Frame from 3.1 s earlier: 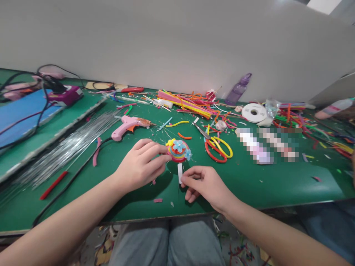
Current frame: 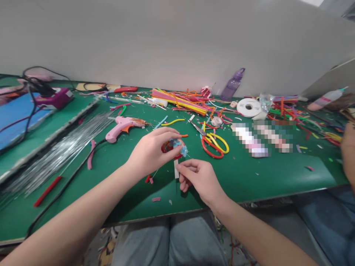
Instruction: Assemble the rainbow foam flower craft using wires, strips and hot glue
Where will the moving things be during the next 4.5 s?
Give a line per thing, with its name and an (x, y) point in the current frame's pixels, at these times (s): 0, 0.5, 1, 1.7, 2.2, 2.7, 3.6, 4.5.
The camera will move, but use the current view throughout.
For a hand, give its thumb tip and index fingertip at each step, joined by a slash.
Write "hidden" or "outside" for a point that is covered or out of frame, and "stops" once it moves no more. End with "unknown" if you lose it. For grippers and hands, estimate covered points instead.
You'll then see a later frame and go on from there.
right hand: (175, 164)/(176, 170) (176, 163)/(177, 172) (177, 163)/(177, 172) (177, 162)/(178, 171) (185, 173)/(185, 173) (181, 174)/(183, 167) (178, 166)/(177, 168) (178, 163)/(178, 167)

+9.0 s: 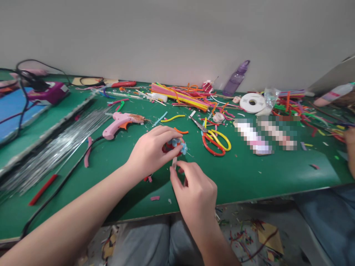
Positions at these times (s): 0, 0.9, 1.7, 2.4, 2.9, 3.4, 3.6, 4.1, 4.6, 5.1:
rainbow flower craft with wire spokes: (174, 146) (174, 147) (174, 147) (174, 147) (174, 147) (174, 145) (173, 145) (173, 147) (174, 143) (178, 116)
left hand: (181, 146)/(183, 140) (182, 147)/(183, 140) (182, 146)/(183, 140) (181, 146)/(183, 140) (181, 146)/(183, 140) (182, 144)/(183, 134) (180, 146)/(182, 132) (165, 159)/(186, 140) (171, 152)/(184, 137) (179, 125)/(179, 108)
right hand: (175, 168)/(176, 165) (173, 172)/(175, 159) (176, 175)/(173, 165) (173, 174)/(174, 162) (177, 173)/(177, 163) (196, 161)/(194, 157) (188, 166)/(190, 165) (216, 156)/(214, 151) (228, 152)/(227, 145) (292, 106)/(292, 100)

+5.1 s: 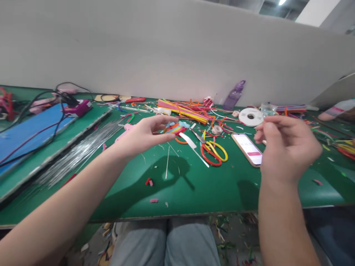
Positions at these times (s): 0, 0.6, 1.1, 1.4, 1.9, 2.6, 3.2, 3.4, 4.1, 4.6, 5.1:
rainbow flower craft with wire spokes: (176, 129) (172, 136) (173, 150) (173, 154) (176, 159) (182, 171) (181, 173) stops
left hand: (177, 136)/(178, 122) (169, 131)/(173, 132) (167, 144)/(174, 146) (169, 147)/(175, 149) (171, 150)/(180, 154) (179, 159)/(188, 165) (178, 160)/(186, 166) stops
right hand: (265, 124)/(265, 119) (246, 114)/(254, 105) (230, 110)/(228, 104) (206, 115)/(202, 111) (189, 131)/(187, 130) (183, 150)/(182, 152) (180, 153)/(180, 156) (180, 155)/(180, 158) (181, 158)/(182, 160) (180, 152)/(182, 155) (180, 156)/(181, 157)

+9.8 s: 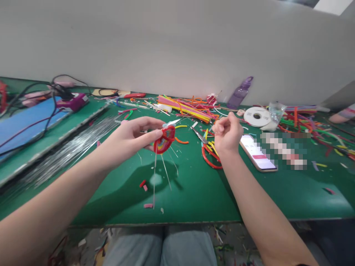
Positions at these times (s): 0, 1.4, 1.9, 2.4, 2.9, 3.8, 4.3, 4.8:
rainbow flower craft with wire spokes: (165, 139) (173, 155) (172, 154) stops
left hand: (167, 132)/(167, 127) (172, 164)/(181, 150) (165, 159)/(171, 147) (168, 164)/(174, 147) (167, 162)/(170, 143) (156, 147)/(161, 141) (153, 143)/(138, 155) (151, 143)/(146, 118)
right hand: (234, 109)/(222, 125) (236, 110)/(224, 125) (213, 125)/(208, 125) (181, 167)/(183, 170) (192, 149)/(192, 140) (185, 165)/(176, 142) (187, 150)/(188, 149) (199, 145)/(202, 133)

